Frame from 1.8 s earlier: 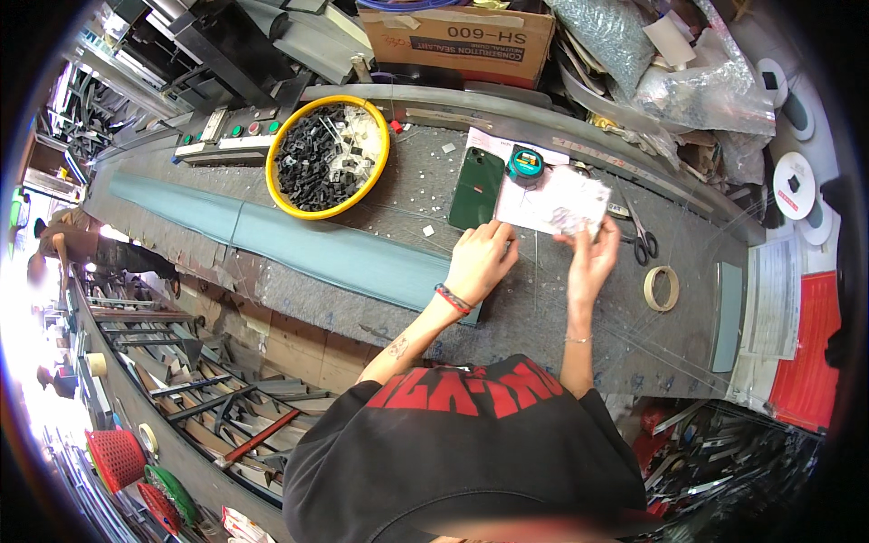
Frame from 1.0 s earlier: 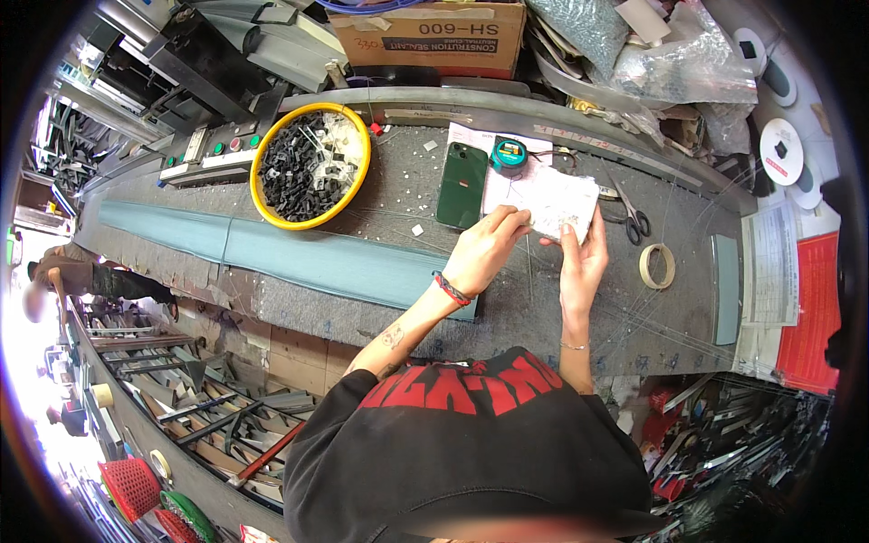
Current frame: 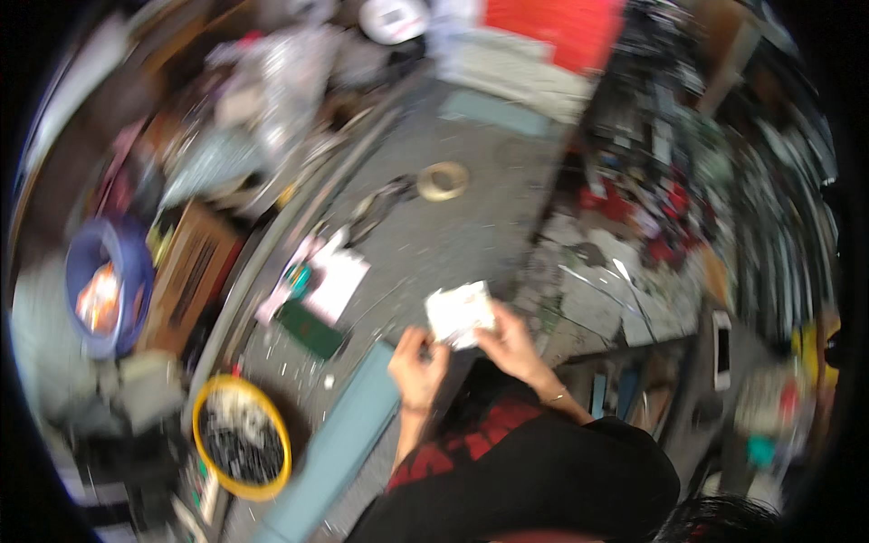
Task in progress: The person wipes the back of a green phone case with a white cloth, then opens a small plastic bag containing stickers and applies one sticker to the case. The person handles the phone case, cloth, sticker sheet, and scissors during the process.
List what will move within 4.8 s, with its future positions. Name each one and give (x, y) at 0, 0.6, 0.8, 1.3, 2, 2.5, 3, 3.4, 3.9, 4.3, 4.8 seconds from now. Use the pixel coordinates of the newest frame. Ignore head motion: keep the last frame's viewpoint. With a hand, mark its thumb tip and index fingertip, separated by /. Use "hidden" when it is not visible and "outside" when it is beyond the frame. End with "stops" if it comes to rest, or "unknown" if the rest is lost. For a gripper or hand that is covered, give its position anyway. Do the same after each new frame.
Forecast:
clear plastic bag of stickers: (460, 315) (377, 402) (408, 436) (384, 442) (355, 436) (356, 440) (414, 413) (415, 425) (413, 449) (390, 459) (405, 466)
left hand: (437, 344)/(430, 345) (365, 421)/(361, 418) (409, 445)/(407, 447) (356, 445)/(358, 453) (361, 447)/(373, 451) (347, 461)/(357, 467) (329, 455)/(347, 459) (418, 456)/(412, 454) (416, 468)/(410, 466) (393, 477)/(384, 473) (409, 493)/(404, 489)
right hand: (476, 333)/(474, 305) (381, 417)/(378, 372) (409, 449)/(409, 419) (409, 453)/(398, 416) (368, 462)/(364, 419) (392, 435)/(375, 425) (446, 412)/(428, 409) (432, 410)/(422, 394) (410, 471)/(414, 454) (405, 481)/(395, 469) (429, 482)/(414, 473)

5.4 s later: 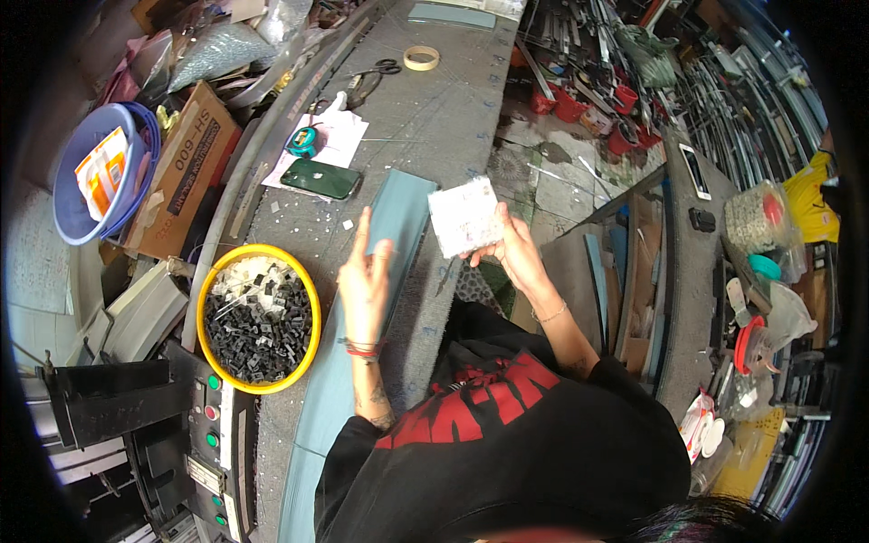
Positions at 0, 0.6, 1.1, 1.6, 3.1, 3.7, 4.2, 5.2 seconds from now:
clear plastic bag of stickers: (464, 217) (456, 248) (464, 247) (425, 216) (374, 175) (380, 155) (383, 164) (382, 156)
scrap of masking tape: hidden hidden hidden hidden (374, 175) (378, 155) (382, 161) (385, 153)
left hand: (385, 240)/(366, 218) (443, 260)/(433, 247) (442, 260)/(432, 243) (413, 238)/(399, 238) (387, 196)/(378, 199) (385, 181)/(373, 175) (387, 184)/(379, 184) (385, 171)/(366, 165)
right hand: (504, 205)/(469, 219) (476, 261)/(464, 261) (496, 250)/(467, 256) (462, 200)/(434, 220) (393, 186)/(379, 157) (392, 175)/(381, 157) (398, 177)/(389, 163) (402, 167)/(389, 155)

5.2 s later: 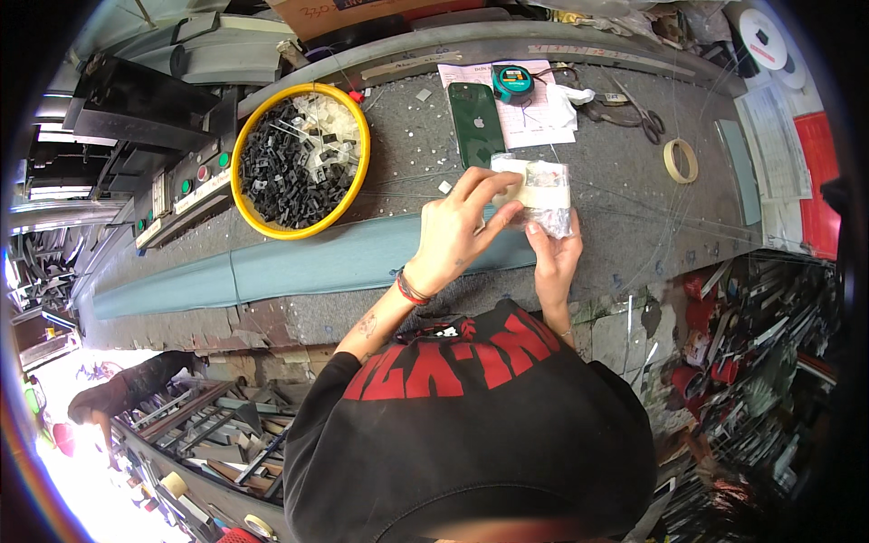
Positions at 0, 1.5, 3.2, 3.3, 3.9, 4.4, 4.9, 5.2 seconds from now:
clear plastic bag of stickers: (534, 195) (507, 204) (463, 191) (465, 193) (454, 195) (483, 241) (467, 214) (480, 213)
black-handled scissors: (644, 115) (653, 118) (530, 236) (529, 235) (505, 223) (551, 199) (657, 145) (655, 145)
scrap of masking tape: (539, 197) hidden hidden hidden hidden hidden hidden (464, 192)
left hand: (516, 211)/(511, 185) (480, 208)/(490, 195) (454, 191)/(453, 173) (459, 192)/(456, 174) (450, 188)/(454, 182) (483, 237)/(482, 228) (440, 191)/(448, 187) (453, 197)/(463, 180)
right hand: (532, 224)/(541, 199) (656, 121)/(652, 106) (542, 283)/(506, 265) (536, 275)/(500, 259) (534, 279)/(474, 244) (593, 245)/(521, 194) (653, 151)/(666, 150) (520, 216)/(510, 199)

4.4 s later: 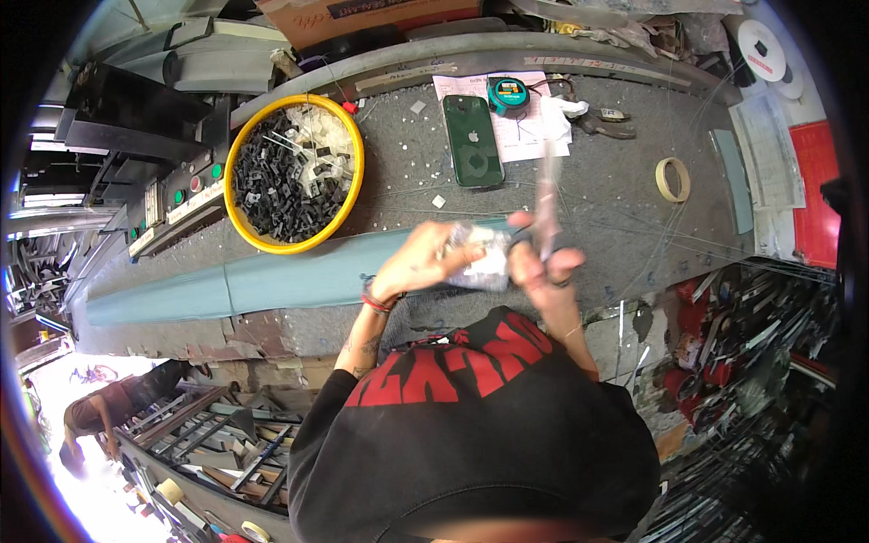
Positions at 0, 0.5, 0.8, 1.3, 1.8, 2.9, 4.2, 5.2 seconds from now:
clear plastic bag of stickers: (477, 257) (459, 233) (474, 231) (457, 203) (460, 212) (451, 191) (401, 191) (408, 179)
black-handled scissors: (546, 224) (651, 158) stops
stack of colourful sticker packets: hidden hidden hidden hidden hidden hidden (424, 182) (445, 203)
scrap of masking tape: hidden hidden (459, 209) hidden hidden (376, 192) hidden hidden
left hand: (477, 253)/(476, 244) (435, 209)/(442, 203) (447, 216)/(457, 196) (469, 226)/(444, 216) (455, 236)/(444, 234) (358, 187)/(366, 165) (383, 119)/(397, 103) (423, 106)/(421, 96)
right hand: (587, 265)/(515, 211) (647, 163)/(660, 161) (513, 233)/(504, 215) (470, 222)/(481, 220) (467, 224)/(473, 209) (478, 193)/(469, 198) (421, 198)/(430, 159) (464, 208)/(470, 203)

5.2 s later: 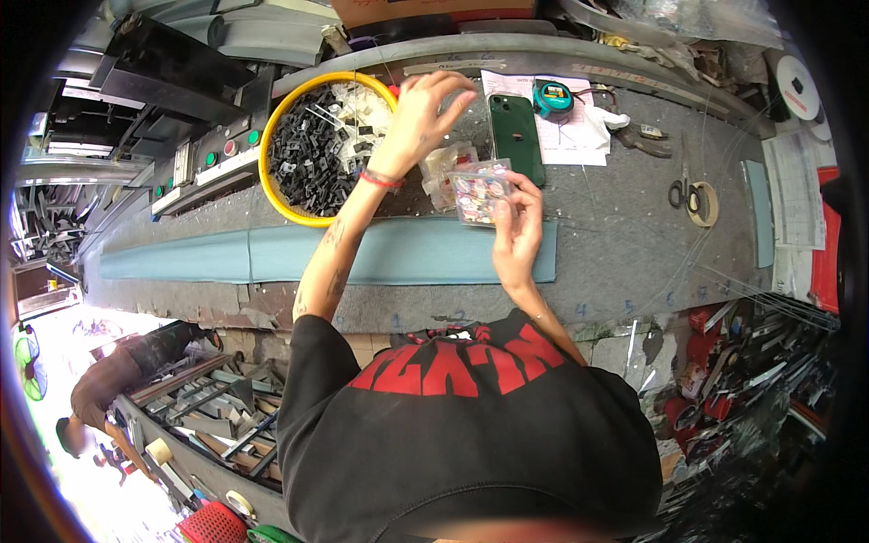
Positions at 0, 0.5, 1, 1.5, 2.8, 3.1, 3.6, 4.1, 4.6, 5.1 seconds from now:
stack of colourful sticker packets: (482, 195) (511, 228) (469, 212) (467, 212) (472, 209) (470, 208) (474, 207) (473, 207) (456, 219) (453, 215)
left hand: (471, 97)/(469, 88) (488, 234)/(502, 173) (468, 224)/(460, 170) (425, 215)/(444, 175) (402, 214)/(432, 182) (405, 204)/(436, 176) unknown
right hand: (500, 203)/(506, 200) (541, 211)/(530, 200) (466, 252)/(501, 184) (519, 205)/(505, 199) (553, 201)/(526, 194) (557, 200)/(519, 196) (558, 199)/(510, 201) (553, 204)/(506, 206) (446, 272)/(453, 225) (478, 252)/(497, 215)

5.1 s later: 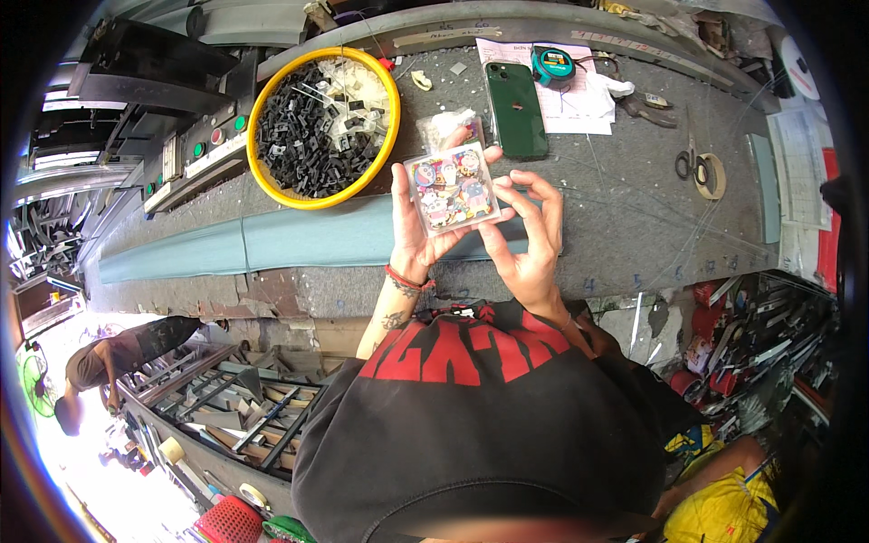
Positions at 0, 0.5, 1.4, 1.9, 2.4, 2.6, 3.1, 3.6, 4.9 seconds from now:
stack of colourful sticker packets: (452, 189) (479, 189) (479, 186) (474, 190) (473, 191) (474, 194) (465, 205) (470, 200) (453, 201)
left hand: (380, 162)/(463, 130) (451, 169)/(460, 135) (484, 230)/(454, 159) (486, 237)/(460, 154) (481, 237)/(445, 149) (482, 241)/(458, 156) (480, 251)/(454, 165) (487, 248)/(486, 180) (462, 242)/(454, 216)
right hand: (480, 227)/(500, 188) (465, 221)/(484, 166) (530, 185)/(476, 179) (524, 187)/(472, 186) (513, 192)/(480, 180) (513, 193)/(482, 176) (494, 202)/(482, 174) (489, 208)/(487, 172) (468, 213)/(480, 169)

